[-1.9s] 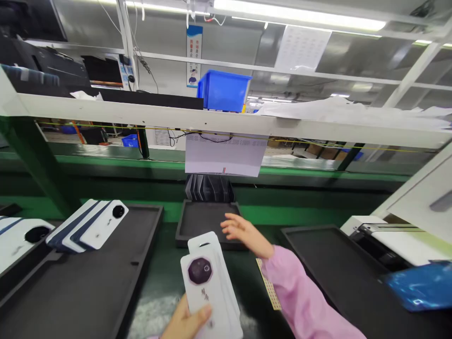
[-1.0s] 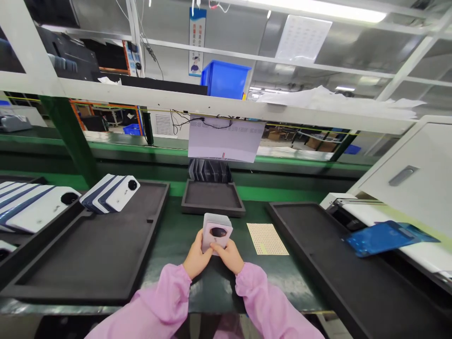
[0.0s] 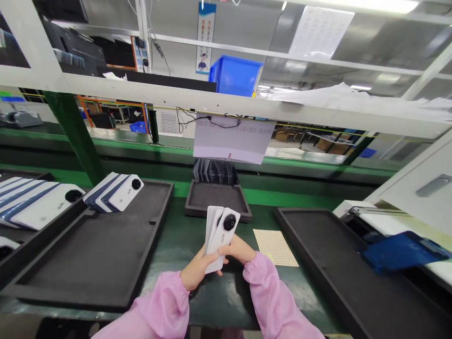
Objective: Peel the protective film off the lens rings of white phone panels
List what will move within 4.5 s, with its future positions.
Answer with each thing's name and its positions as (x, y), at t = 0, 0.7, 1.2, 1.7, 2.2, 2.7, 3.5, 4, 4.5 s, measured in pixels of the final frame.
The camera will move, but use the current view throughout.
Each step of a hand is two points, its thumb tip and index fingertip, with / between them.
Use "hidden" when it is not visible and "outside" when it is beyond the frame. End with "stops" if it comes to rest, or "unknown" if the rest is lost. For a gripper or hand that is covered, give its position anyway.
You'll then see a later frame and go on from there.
stack of white phone panels: (220, 238) (226, 244) (229, 250) (196, 234) (203, 226) (235, 246) (235, 243) (234, 239) (233, 244)
left hand: (218, 253)/(223, 242) (213, 240)/(230, 244) (222, 263)/(228, 248) (200, 237)/(199, 229) (209, 239)/(212, 234) (229, 262)/(230, 256) (227, 259)/(227, 259) (224, 256)/(226, 255) (225, 260)/(229, 259)
right hand: (220, 249)/(213, 239) (226, 228)/(232, 218) (236, 229)/(231, 219) (213, 244)/(211, 233) (219, 241)/(216, 231) (242, 228)/(240, 214) (253, 227)/(246, 211) (252, 226)/(245, 211) (244, 231)/(239, 212)

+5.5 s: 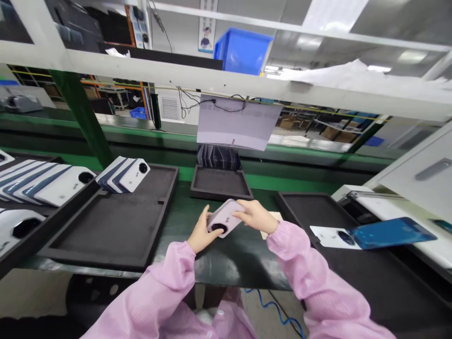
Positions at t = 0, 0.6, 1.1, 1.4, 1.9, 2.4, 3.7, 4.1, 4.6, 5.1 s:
stack of white phone panels: (225, 218) (197, 208) (217, 227) (219, 226) (224, 223) (224, 223) (217, 209) (214, 205) stops
left hand: (219, 228)/(207, 205) (206, 210)/(211, 208) (226, 231)/(225, 231) (226, 222)/(232, 229) (222, 235)/(237, 236) (225, 238)/(234, 233) (217, 217)/(217, 208) (214, 210)/(211, 204) (209, 207)/(204, 199) (208, 206)/(201, 198)
right hand: (234, 212)/(237, 210) (216, 215)/(214, 216) (216, 217)/(222, 194) (218, 214)/(225, 200) (233, 205)/(235, 196) (234, 205)/(237, 199) (225, 208)/(223, 203) (227, 206)/(224, 204) (232, 203)/(229, 200) (232, 202)/(229, 199)

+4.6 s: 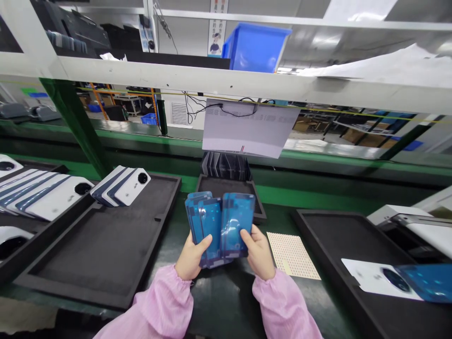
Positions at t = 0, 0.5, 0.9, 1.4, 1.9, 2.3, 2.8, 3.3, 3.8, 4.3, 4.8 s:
stack of white phone panels: (220, 228) (220, 227) (219, 225) (219, 225) (221, 225) (218, 229) (226, 227) (224, 236) (221, 228) (226, 254) (235, 263)
white phone panel: hidden hidden hidden hidden hidden hidden hidden hidden hidden (228, 255) (237, 266)
clear lens protective film: hidden hidden hidden hidden hidden hidden hidden hidden hidden (233, 229) (248, 244)
left hand: (211, 234)/(206, 221) (210, 233)/(204, 219) (204, 228)/(199, 216) (205, 228)/(199, 217) (205, 229)/(204, 217) (208, 230)/(210, 221) (204, 229)/(213, 222) (225, 249)/(217, 226) (229, 255)/(215, 225) (219, 262)/(242, 258) (228, 284)/(253, 286)
right hand: (241, 229)/(237, 224) (241, 229)/(236, 223) (240, 229)/(236, 224) (242, 229)/(238, 223) (242, 230)/(237, 221) (231, 234)/(229, 223) (239, 231)/(239, 220) (224, 240)/(226, 228) (217, 246)/(214, 234) (249, 235)/(249, 228) (253, 237)/(256, 234)

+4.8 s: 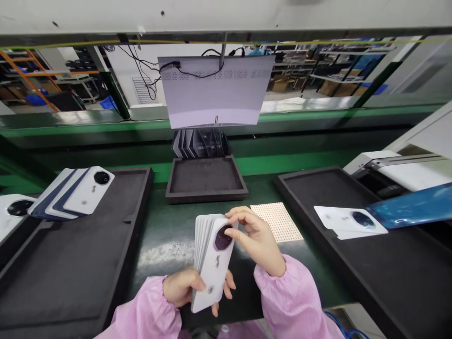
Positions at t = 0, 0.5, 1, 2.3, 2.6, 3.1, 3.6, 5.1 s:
stack of white phone panels: (212, 261) (206, 254) (202, 258) stops
white phone panel: (214, 263) (207, 254) (203, 258) stops
clear lens protective film: (223, 237) (208, 226) (231, 238) (240, 197) (242, 197) (243, 197) (243, 197) (226, 208)
left hand: (204, 289)/(233, 280) (205, 277)/(227, 274) (195, 286)/(226, 286) (191, 286)/(218, 286) (191, 288)/(218, 288) (190, 287)/(218, 285) (190, 287)/(218, 283) (189, 297)/(218, 292)
right hand: (227, 229)/(230, 225) (218, 245)/(212, 253) (244, 227)/(251, 218) (251, 188)/(257, 175) (253, 187)/(262, 175) (254, 188)/(263, 174) (254, 189)/(263, 175) (236, 197)/(238, 184)

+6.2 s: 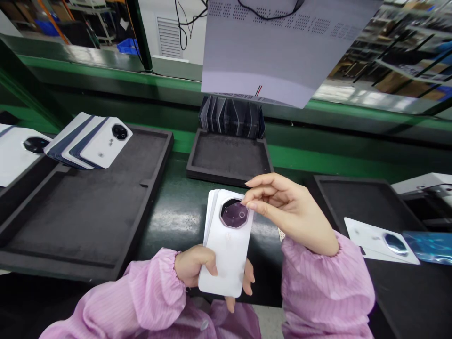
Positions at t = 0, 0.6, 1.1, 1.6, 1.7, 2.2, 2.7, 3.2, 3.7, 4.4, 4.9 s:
stack of white phone panels: (225, 243) (225, 243) (225, 243) (225, 242) (224, 242) (220, 239) (211, 240) (218, 237) (216, 236) (220, 240) (221, 241)
white phone panel: (227, 244) (227, 244) (226, 243) (226, 242) (226, 242) (225, 241) (250, 222) hidden hidden hidden hidden
clear lens protective film: (234, 213) (235, 212) (234, 212) (234, 210) (233, 210) (231, 210) (258, 208) hidden hidden hidden hidden
clear lens protective film: hidden hidden hidden hidden hidden hidden (219, 207) (230, 213) (225, 215) (278, 222) (233, 215)
left hand: (211, 273)/(250, 280) (211, 271)/(249, 278) (211, 270)/(250, 279) (212, 270)/(250, 277) (212, 269)/(249, 276) (215, 268)/(250, 262) (203, 274)/(243, 265) (208, 272)/(242, 265) (207, 267)/(239, 265) (203, 276)/(246, 278) (204, 275)/(246, 277)
right hand: (248, 202)/(248, 187) (250, 199)/(250, 184) (249, 200)/(249, 184) (245, 201)/(243, 186) (243, 203)/(239, 187) (228, 212)/(227, 194) (263, 203)/(265, 199) (237, 205)/(236, 204) (238, 231)/(238, 244) (315, 217)/(310, 220) (255, 208)/(247, 212)

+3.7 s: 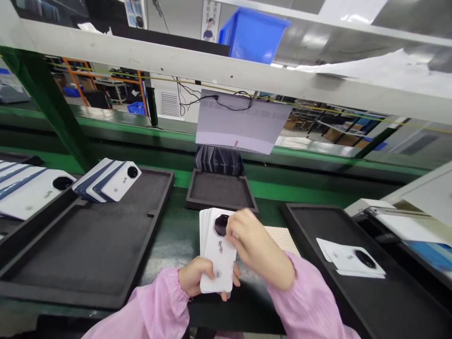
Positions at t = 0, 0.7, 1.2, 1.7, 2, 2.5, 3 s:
stack of white phone panels: (217, 250) (220, 251) (221, 252) (221, 252) (222, 252) (213, 240) (212, 246)
white phone panel: (219, 250) (221, 252) (222, 252) (223, 252) (223, 252) (230, 239) (242, 247)
clear lens protective film: (222, 225) (253, 224) (228, 224) (228, 225) (228, 226) (247, 206) (245, 229)
left hand: (211, 277)/(237, 272) (208, 281)/(241, 279) (209, 281)/(242, 280) (210, 281)/(243, 280) (211, 281)/(244, 279) (215, 282)/(246, 278) (205, 275)/(233, 270)
right hand: (232, 236)/(233, 245) (272, 218)/(268, 219) (241, 218)/(237, 222) (237, 218)/(233, 221) (234, 218)/(230, 220) (251, 206)/(251, 200) (242, 224)/(240, 225)

